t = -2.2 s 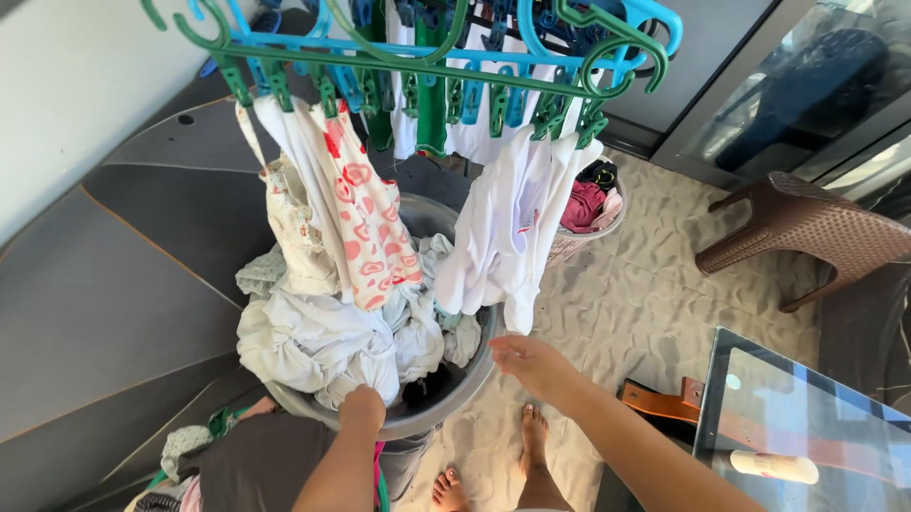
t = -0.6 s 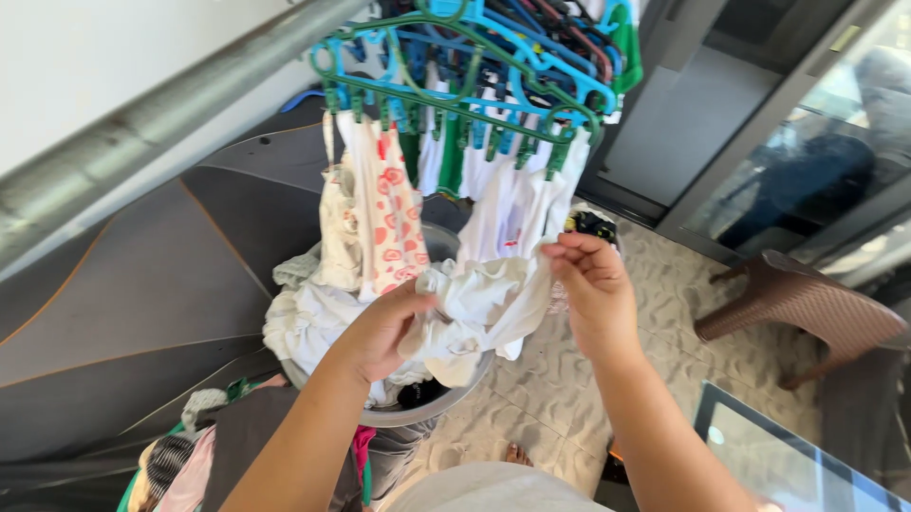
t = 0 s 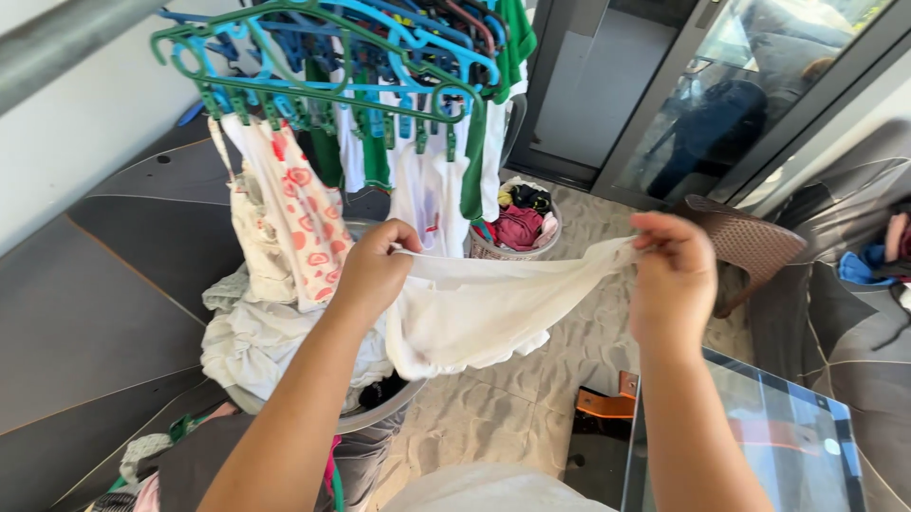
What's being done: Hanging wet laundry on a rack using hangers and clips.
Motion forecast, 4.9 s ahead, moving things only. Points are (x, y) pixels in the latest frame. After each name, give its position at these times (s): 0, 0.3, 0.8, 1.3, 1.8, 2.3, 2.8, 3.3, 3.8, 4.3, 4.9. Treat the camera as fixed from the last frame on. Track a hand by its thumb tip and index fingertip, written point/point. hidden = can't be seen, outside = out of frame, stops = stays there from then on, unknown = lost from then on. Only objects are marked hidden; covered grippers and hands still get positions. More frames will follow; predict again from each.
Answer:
white tank top: (484, 310) (545, 299) (688, 273) (630, 326) (582, 343) (611, 394) (589, 345) (608, 351) (604, 358) (559, 335) (575, 360)
left hand: (401, 259)/(411, 247) (442, 256)/(465, 257) (525, 334)/(513, 333) (585, 280)/(585, 266) (558, 300)/(563, 306) (555, 339)/(595, 352) (565, 330)/(591, 305) (462, 325)/(480, 323) (562, 308)/(546, 288) (534, 321)/(540, 317) (563, 303)/(577, 302)
right hand: (647, 259)/(648, 223) (724, 231)/(750, 179) (819, 124)/(852, 64) (749, 284)/(726, 281) (659, 284)/(648, 290) (645, 340)/(634, 341) (626, 354)/(623, 340) (745, 275)/(715, 264) (593, 280)/(589, 299) (591, 267)/(560, 281) (658, 227)/(641, 231)

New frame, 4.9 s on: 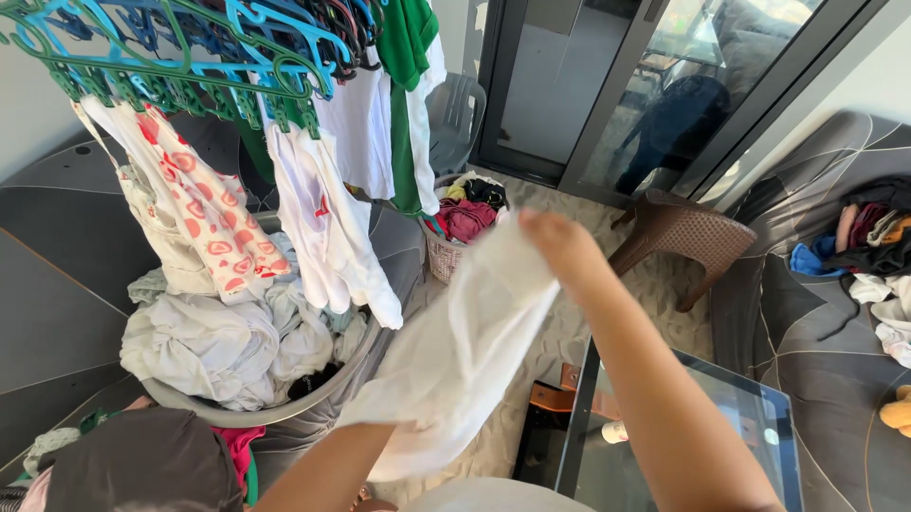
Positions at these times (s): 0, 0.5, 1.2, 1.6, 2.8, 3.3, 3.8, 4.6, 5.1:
white tank top: (455, 356) (446, 340) (449, 360) (404, 359) (461, 336) (462, 356) (371, 315) (284, 273) (246, 274)
left hand: (453, 296)/(470, 295) (460, 287)/(481, 294) (401, 281)/(446, 307) (404, 256)/(445, 277) (395, 303)/(387, 287) (466, 264)/(482, 245) (360, 196)/(364, 194) (140, 180)/(155, 167) (98, 204)/(108, 185)
right hand: (526, 215)/(520, 219) (468, 343)/(477, 321) (545, 263)/(540, 253) (515, 292)/(491, 294) (569, 235)/(562, 210) (461, 169)/(431, 198) (414, 244)/(419, 213) (411, 210)/(411, 200) (385, 224)/(401, 232)

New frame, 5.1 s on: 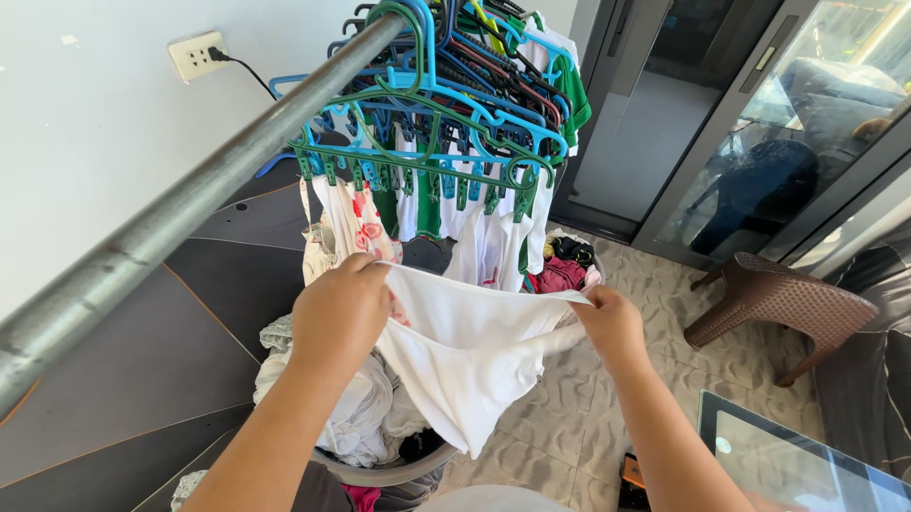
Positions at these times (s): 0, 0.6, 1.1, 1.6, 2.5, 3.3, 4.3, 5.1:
white tank top: (470, 348) (480, 413) (449, 376) (429, 372) (437, 350) (444, 339) (430, 335) (435, 327)
left hand: (381, 288)/(387, 270) (482, 359)/(473, 344) (422, 294)/(410, 305) (386, 271)/(366, 265) (377, 236)/(374, 232) (373, 219)/(379, 214) (384, 366)/(373, 358) (364, 413)/(362, 409)
right hand: (574, 298)/(588, 306) (463, 315)/(457, 276) (438, 285)/(431, 269) (382, 175)/(379, 159) (387, 212)/(382, 192) (387, 206)/(387, 190) (462, 286)/(451, 266) (474, 432)/(465, 430)

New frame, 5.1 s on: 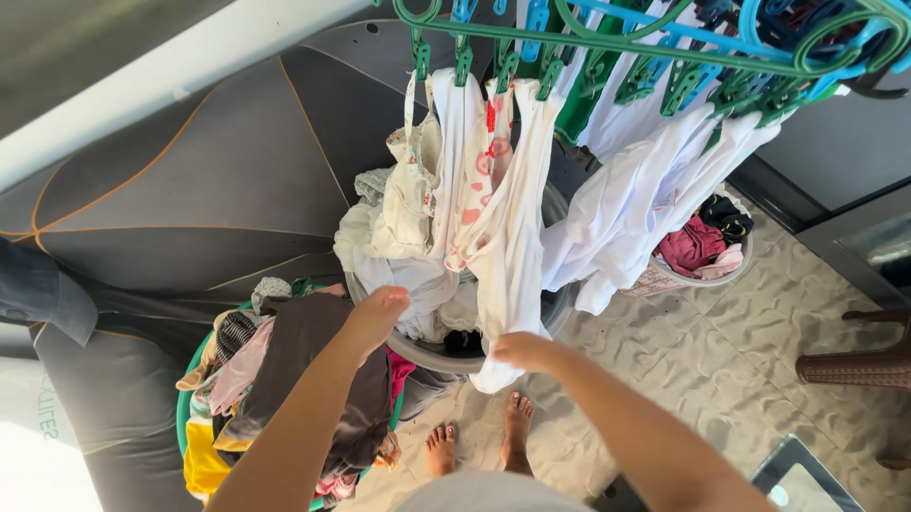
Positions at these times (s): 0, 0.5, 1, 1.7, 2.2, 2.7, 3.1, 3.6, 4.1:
white tank top: (510, 249) (545, 240) (528, 199) stops
white T-shirt: (413, 292) (413, 292) (413, 292) (417, 242) hidden hidden (490, 423) (824, 470) outside
left hand: (404, 303)/(404, 295) (426, 272)/(429, 260) (408, 161)/(402, 150) (432, 244)/(426, 249) (374, 151)/(385, 126) (356, 91)/(386, 1) (472, 273)/(461, 223) (645, 337)/(673, 283) (672, 406)/(680, 357)
right hand: (503, 361)/(495, 354) (549, 291)/(575, 266) (511, 324)/(517, 314) (522, 345)/(520, 342) (472, 325)/(472, 328) (448, 313)/(423, 312) (569, 322)/(563, 297) outside/(868, 298) outside

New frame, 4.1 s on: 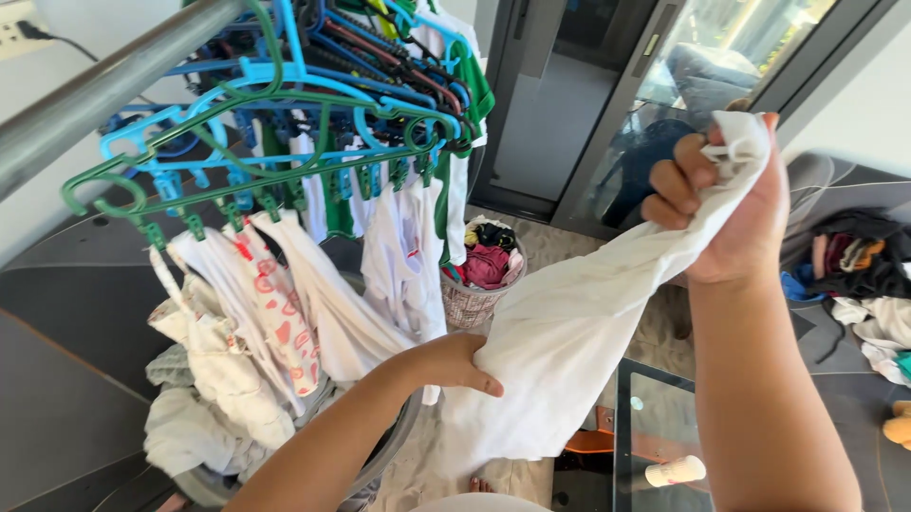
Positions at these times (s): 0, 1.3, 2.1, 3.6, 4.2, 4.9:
white T-shirt: (569, 334) (630, 244) (554, 252) (499, 267) (488, 272) (481, 299)
left hand: (497, 392)/(490, 355) (544, 244)/(539, 243) (536, 201)/(529, 195) (414, 273)/(416, 254) (419, 269)/(423, 252) (399, 262)/(411, 253)
right hand: (773, 126)/(726, 170) (761, 104)/(712, 112) (554, 221)/(549, 212) (375, 42)/(377, 26) (353, 55)/(359, 73) (601, 76)/(590, 71)

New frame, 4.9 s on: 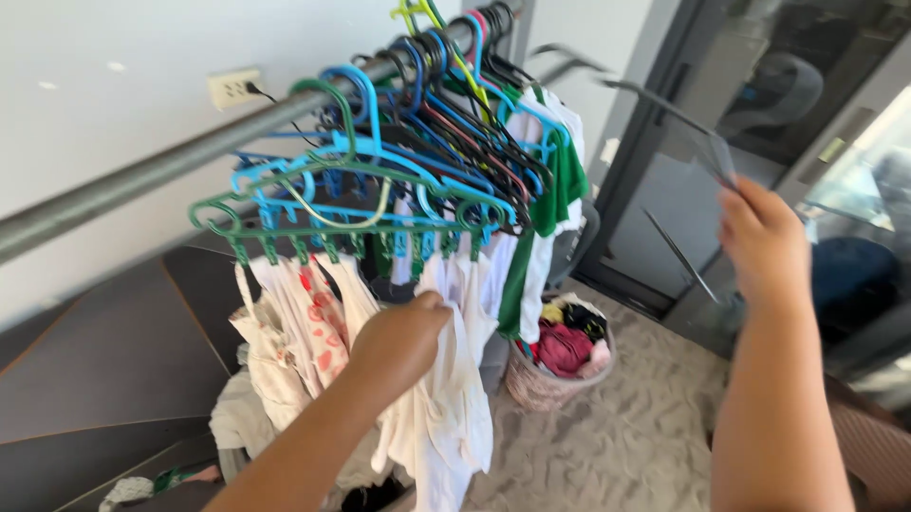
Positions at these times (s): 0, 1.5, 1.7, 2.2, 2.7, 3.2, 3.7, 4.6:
white T-shirt: (441, 412) (474, 407) (470, 409) (491, 424) (462, 421) (486, 434) (635, 403) (689, 216)
black plastic hanger: (662, 142) (538, 323) (521, 341) (502, 336) (477, 355) (594, 366) (733, 256) (727, 116)
left hand: (425, 327)/(442, 322) (519, 317)/(486, 305) (502, 338)/(469, 323) (490, 341)/(463, 329) (485, 360)/(461, 339) (429, 337)/(427, 320) (472, 268)/(481, 247) (540, 91)/(535, 80)
right hand: (722, 197)/(713, 188) (567, 427)/(568, 425) (614, 444)/(615, 445) (631, 436)/(633, 408) (589, 403)/(585, 384) (699, 439)/(718, 428) (863, 341)/(894, 346) (782, 166)/(793, 166)

